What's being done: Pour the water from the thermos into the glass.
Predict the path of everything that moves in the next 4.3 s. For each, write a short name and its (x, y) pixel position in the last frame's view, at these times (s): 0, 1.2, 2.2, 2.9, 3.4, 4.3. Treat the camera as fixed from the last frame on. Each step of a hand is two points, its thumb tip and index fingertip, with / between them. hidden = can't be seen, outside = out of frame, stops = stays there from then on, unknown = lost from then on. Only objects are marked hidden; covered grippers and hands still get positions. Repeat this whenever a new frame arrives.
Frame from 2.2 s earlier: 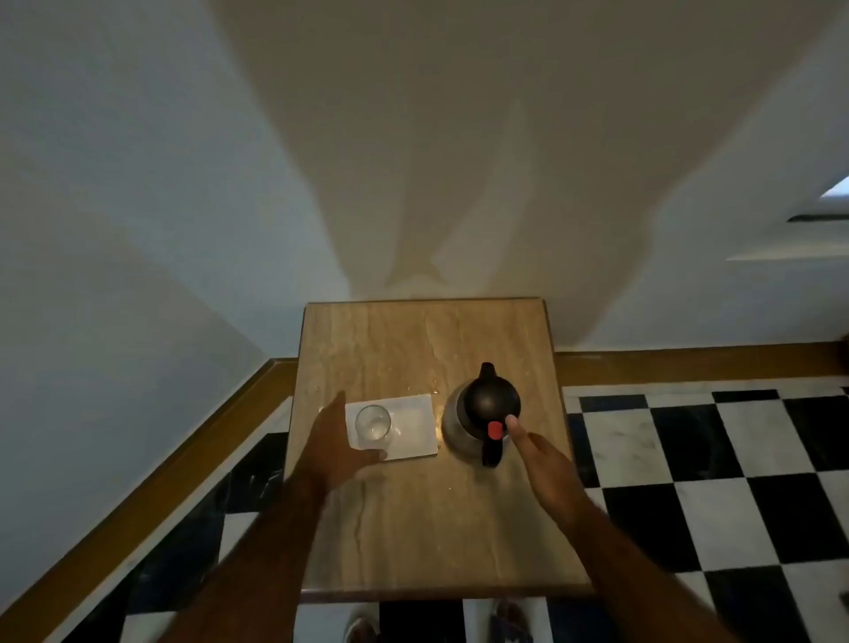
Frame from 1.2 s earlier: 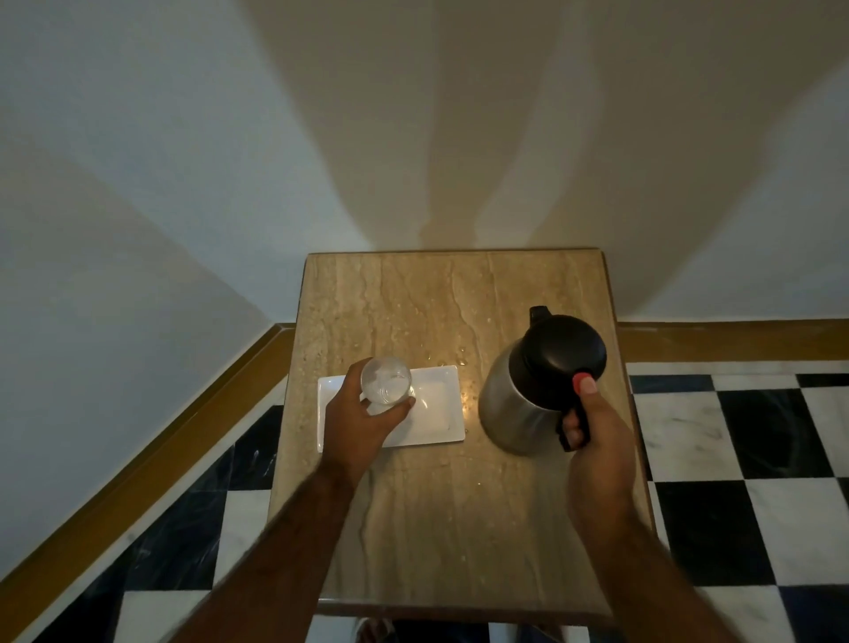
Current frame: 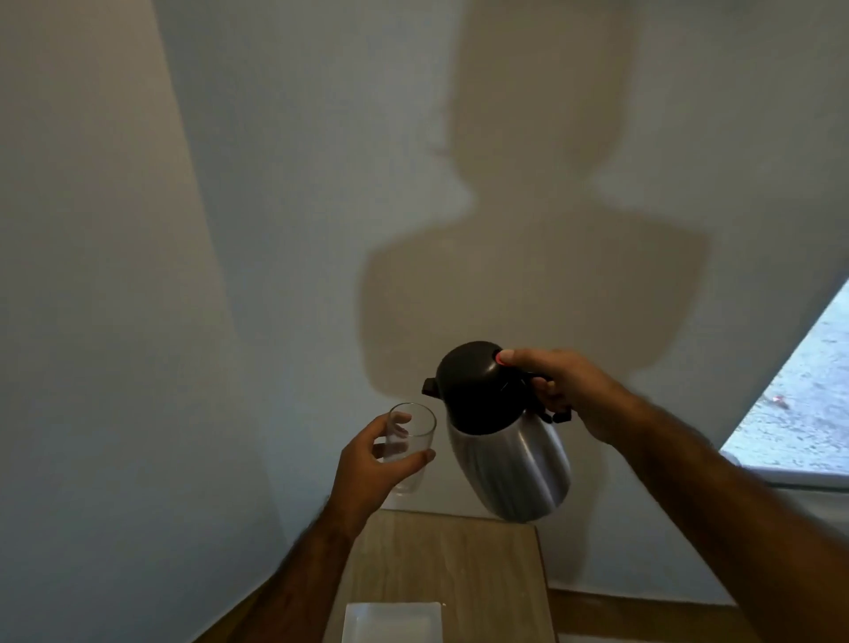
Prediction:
clear drinking glass: (410, 445) (406, 427) (411, 431) (415, 432) (421, 440) (427, 445)
steel thermos with black lid: (501, 432) (503, 376) (502, 368) (509, 365) (523, 371) (534, 374)
left hand: (431, 455)/(408, 419) (428, 429)/(406, 398) (430, 431)/(409, 402) (434, 430)/(413, 402) (442, 438)/(420, 407) (450, 444)/(424, 412)
right hand: (502, 356)/(509, 377) (413, 325)/(458, 323) (410, 328)/(451, 317) (413, 326)/(455, 313) (421, 331)/(466, 318) (430, 331)/(476, 319)

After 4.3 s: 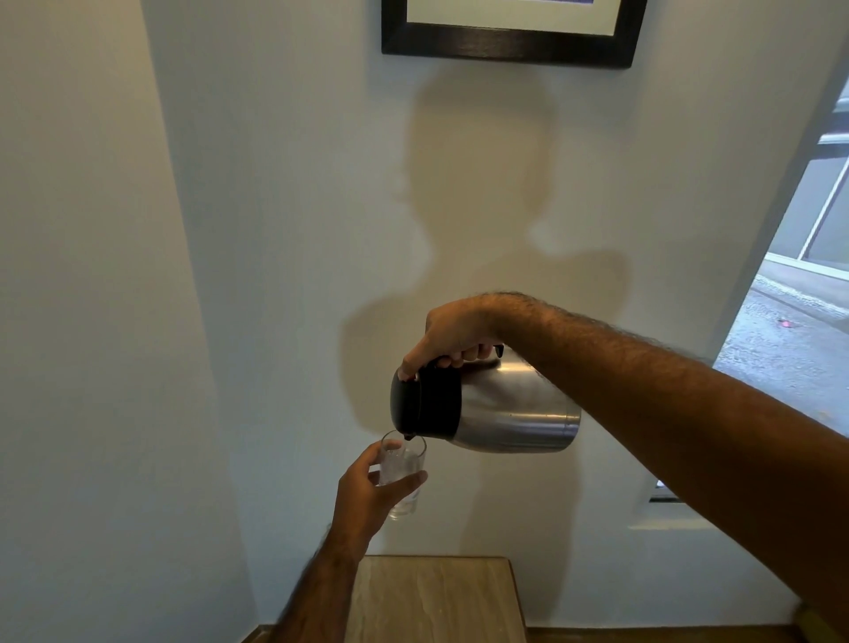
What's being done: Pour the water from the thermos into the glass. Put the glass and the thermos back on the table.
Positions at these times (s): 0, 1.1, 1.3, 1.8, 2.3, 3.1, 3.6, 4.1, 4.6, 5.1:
clear drinking glass: (402, 473) (404, 472) (403, 473) (406, 475) (407, 476) (405, 479) (396, 474) (381, 509) (380, 593) outside
steel thermos with black lid: (487, 404) (490, 407) (490, 410) (492, 416) (488, 414) (487, 418) (486, 449) (483, 499) (476, 564) (461, 615)
left hand: (422, 470)/(398, 444) (423, 473)/(395, 443) (420, 473)/(393, 444) (424, 473)/(395, 445) (426, 474)/(399, 447) (424, 476)/(395, 448) (415, 478)/(388, 446) (403, 516)/(375, 484) (402, 607)/(379, 575) outside/(377, 636)
right hand: (403, 373)/(439, 362) (408, 373)/(446, 363) (412, 372)/(449, 366) (414, 377)/(451, 371) (405, 383)/(442, 372) (404, 384)/(443, 376) (466, 353)/(490, 403) (516, 469)/(504, 498) (503, 560)/(488, 581) (482, 616)/(470, 634)

